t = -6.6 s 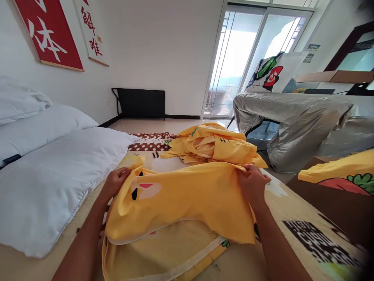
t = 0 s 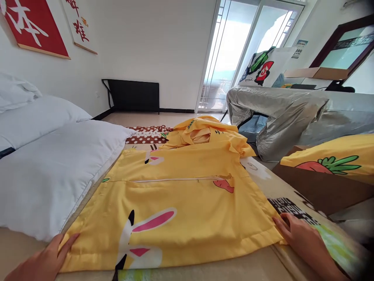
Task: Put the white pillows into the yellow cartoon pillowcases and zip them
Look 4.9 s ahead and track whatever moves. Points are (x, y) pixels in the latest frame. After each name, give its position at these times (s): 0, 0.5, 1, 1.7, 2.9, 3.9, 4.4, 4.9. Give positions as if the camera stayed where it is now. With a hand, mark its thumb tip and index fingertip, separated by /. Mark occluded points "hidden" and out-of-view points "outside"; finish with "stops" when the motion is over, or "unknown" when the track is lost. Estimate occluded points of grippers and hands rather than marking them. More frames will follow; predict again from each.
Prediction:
yellow cartoon pillowcase: (175, 199) (177, 208) (180, 224) (180, 224) (175, 216) (180, 223) stops

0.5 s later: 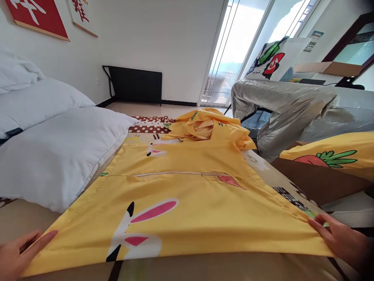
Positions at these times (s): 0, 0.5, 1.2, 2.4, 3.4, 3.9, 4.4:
yellow cartoon pillowcase: (178, 192) (182, 204) (182, 204) (177, 198) (181, 203) stops

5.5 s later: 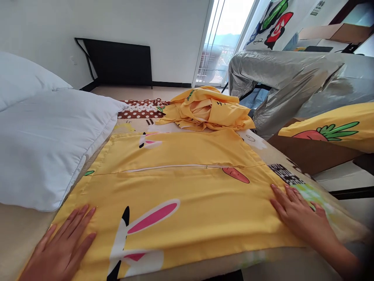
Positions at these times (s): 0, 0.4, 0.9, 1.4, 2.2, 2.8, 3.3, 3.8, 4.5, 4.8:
left hand: (92, 234)/(95, 208) (101, 220)/(101, 203) (94, 220)/(100, 206) (93, 220)/(99, 208) (167, 186)/(170, 176) (162, 239)/(171, 210) (123, 210)/(132, 188) (144, 143)/(139, 139) (125, 133)/(116, 131) (119, 135)/(120, 130)
right hand: (273, 200)/(270, 186) (199, 207)/(194, 187) (201, 209)/(191, 195) (211, 213)/(209, 217) (170, 276)/(154, 236) (202, 205)/(197, 184) (217, 179)/(214, 164) (194, 142)/(194, 137) (227, 132)/(231, 131) (228, 131)/(233, 132)

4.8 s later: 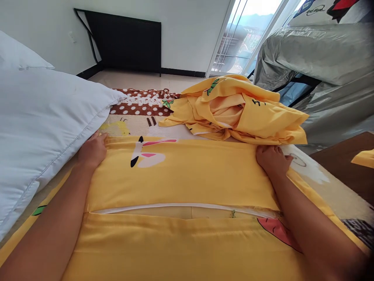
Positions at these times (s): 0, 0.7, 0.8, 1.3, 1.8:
left hand: (103, 141)/(107, 133) (175, 165)/(176, 153) (175, 164)/(176, 152) (163, 163)/(163, 151) (82, 193)/(91, 174)
right hand: (263, 146)/(268, 146) (233, 141)/(227, 131) (197, 171)/(189, 154) (205, 164)/(204, 152) (291, 192)/(285, 176)

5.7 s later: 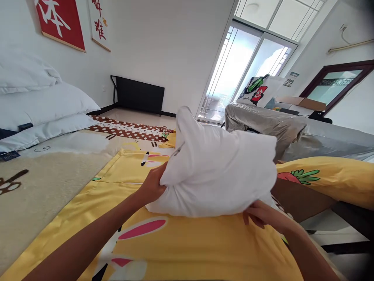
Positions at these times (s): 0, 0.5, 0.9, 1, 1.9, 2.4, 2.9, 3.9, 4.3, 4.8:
yellow cartoon pillowcase: (181, 226) (181, 226) (181, 226) (176, 224) (155, 217) (161, 208) (159, 214) (142, 217) (140, 216) (152, 221)
white pillow: (216, 172) (214, 178) (230, 176) (242, 179) (240, 181) (225, 161) (225, 170) (226, 186) (232, 186) (227, 183)
left hand: (166, 181)/(176, 165) (170, 193)/(184, 182) unknown
right hand: (241, 199)/(240, 212) (211, 129)/(204, 142) (174, 177)/(175, 164) (165, 209)/(165, 182) (173, 192)/(170, 186) (209, 149)/(210, 155) unknown

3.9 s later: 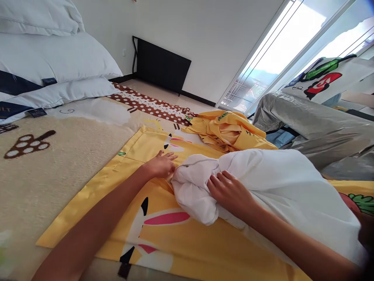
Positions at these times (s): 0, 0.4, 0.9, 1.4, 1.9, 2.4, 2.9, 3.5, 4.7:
yellow cartoon pillowcase: (167, 205) (165, 203) (180, 214) (188, 216) (191, 224) (216, 251) (222, 237) (218, 243) (185, 210)
white pillow: (269, 195) (280, 199) (264, 190) (260, 183) (267, 187) (274, 192) (292, 197) (277, 196) (263, 199)
left hand: (169, 171)/(174, 175) (177, 162)/(187, 158) (180, 153)/(181, 154) (186, 156)/(191, 152) (174, 185)/(174, 186) (209, 250)/(191, 243) (217, 175)/(209, 179) (218, 199)/(211, 205) (230, 253)/(225, 251)
right hand: (213, 182)/(213, 187) (204, 199)/(202, 200) (192, 166)/(189, 166) (183, 160)/(179, 159) (185, 156)/(183, 157) (191, 153)/(189, 154) (200, 149)/(196, 144) (212, 187)/(204, 182) (221, 157)/(217, 151)

